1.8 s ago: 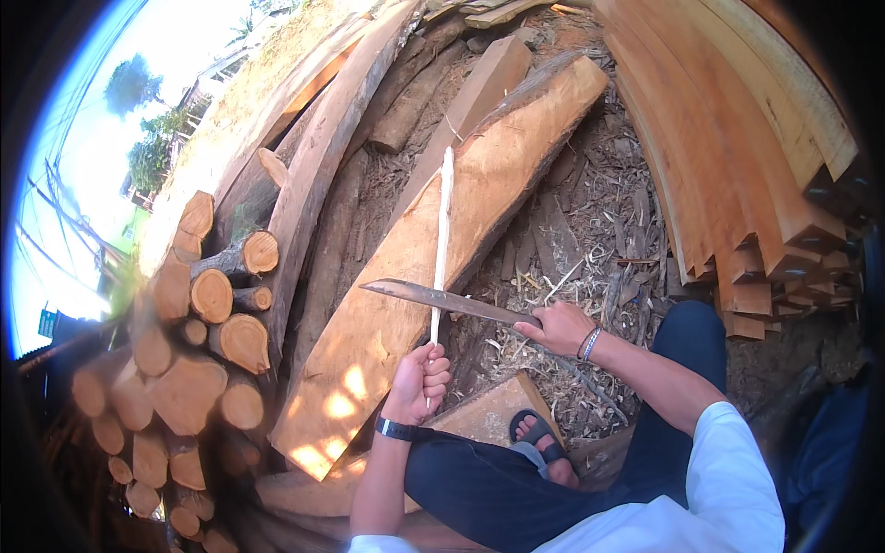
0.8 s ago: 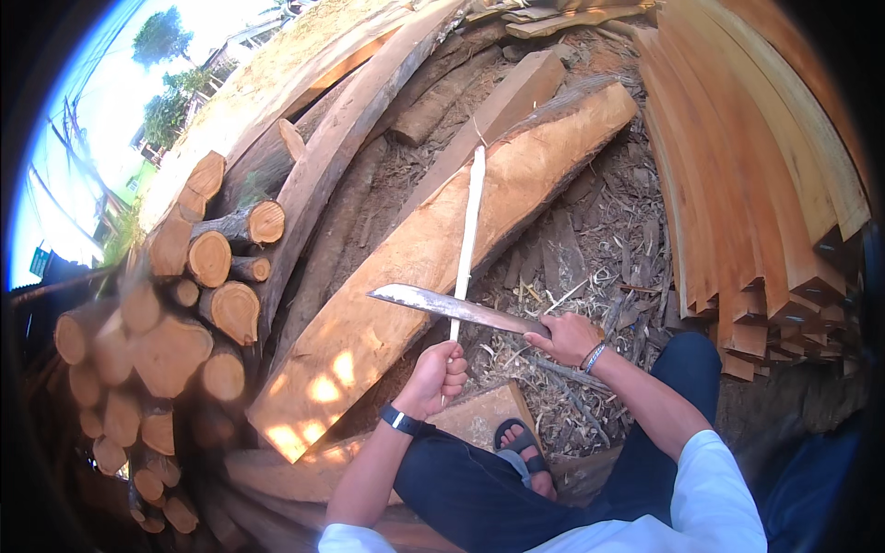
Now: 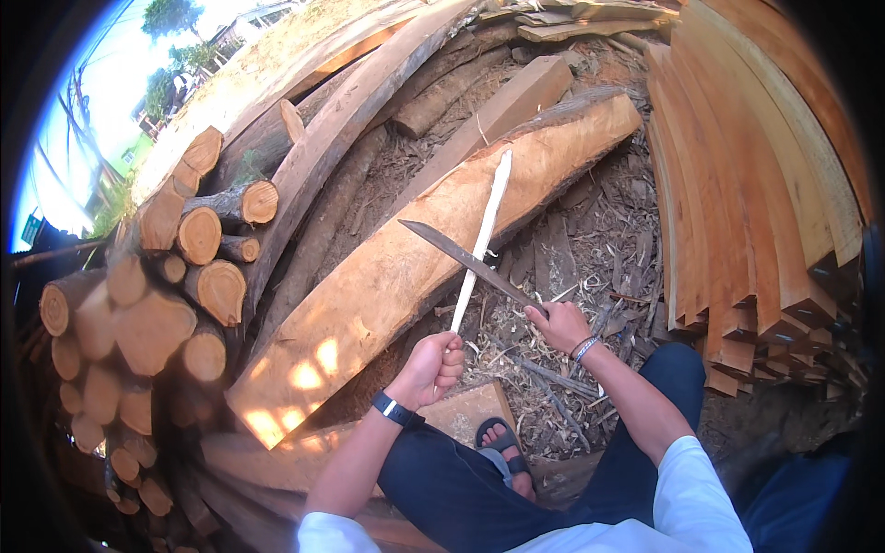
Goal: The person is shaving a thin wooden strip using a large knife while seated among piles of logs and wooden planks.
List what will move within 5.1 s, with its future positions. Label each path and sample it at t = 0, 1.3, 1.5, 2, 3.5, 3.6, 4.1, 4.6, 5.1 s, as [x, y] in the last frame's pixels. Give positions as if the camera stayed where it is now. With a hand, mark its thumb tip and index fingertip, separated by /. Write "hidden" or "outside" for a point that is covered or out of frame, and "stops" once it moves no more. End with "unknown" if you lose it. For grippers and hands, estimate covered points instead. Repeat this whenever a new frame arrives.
thin pale wooden strip: [478, 253] [470, 257] [470, 226] [495, 157] [447, 258] [447, 258] [444, 259] stops
large knife (machete): [480, 268] [479, 255] [519, 218] [567, 189] [488, 248] [480, 258] [471, 285] [478, 274] [472, 280]
left hand: [454, 336]/[451, 349] [444, 345]/[440, 356] [445, 341]/[446, 360] [461, 331]/[459, 351] [445, 319]/[450, 335] [446, 318]/[452, 334] [438, 326]/[443, 341] [435, 332]/[442, 341] [428, 328]/[432, 345]
right hand: [526, 314]/[544, 323] [526, 300]/[543, 315] [548, 278]/[557, 304] [577, 281]/[583, 286] [543, 307]/[557, 309] [537, 313]/[553, 315] [525, 327]/[551, 321] [549, 312]/[564, 304] [529, 320]/[558, 318]

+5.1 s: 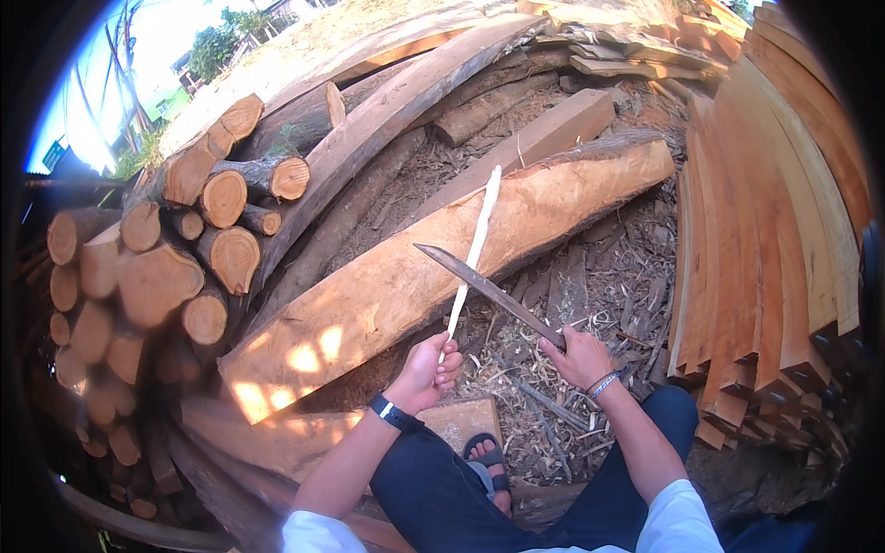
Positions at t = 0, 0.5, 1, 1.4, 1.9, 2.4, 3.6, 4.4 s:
large knife (machete): [495, 293] [473, 312] [470, 305] [461, 326] [488, 285] [461, 314] [479, 281] [480, 273]
left hand: [446, 332]/[448, 350] [443, 335]/[438, 358] [440, 337]/[437, 359] [434, 335]/[428, 358] [426, 342]/[419, 366] stops
right hand: [543, 342]/[570, 345] [535, 349]/[556, 362] [526, 349]/[547, 359] [522, 357]/[546, 361] [528, 335]/[545, 350] [522, 342]/[543, 350] [530, 308]/[550, 319] [525, 305]/[542, 317]

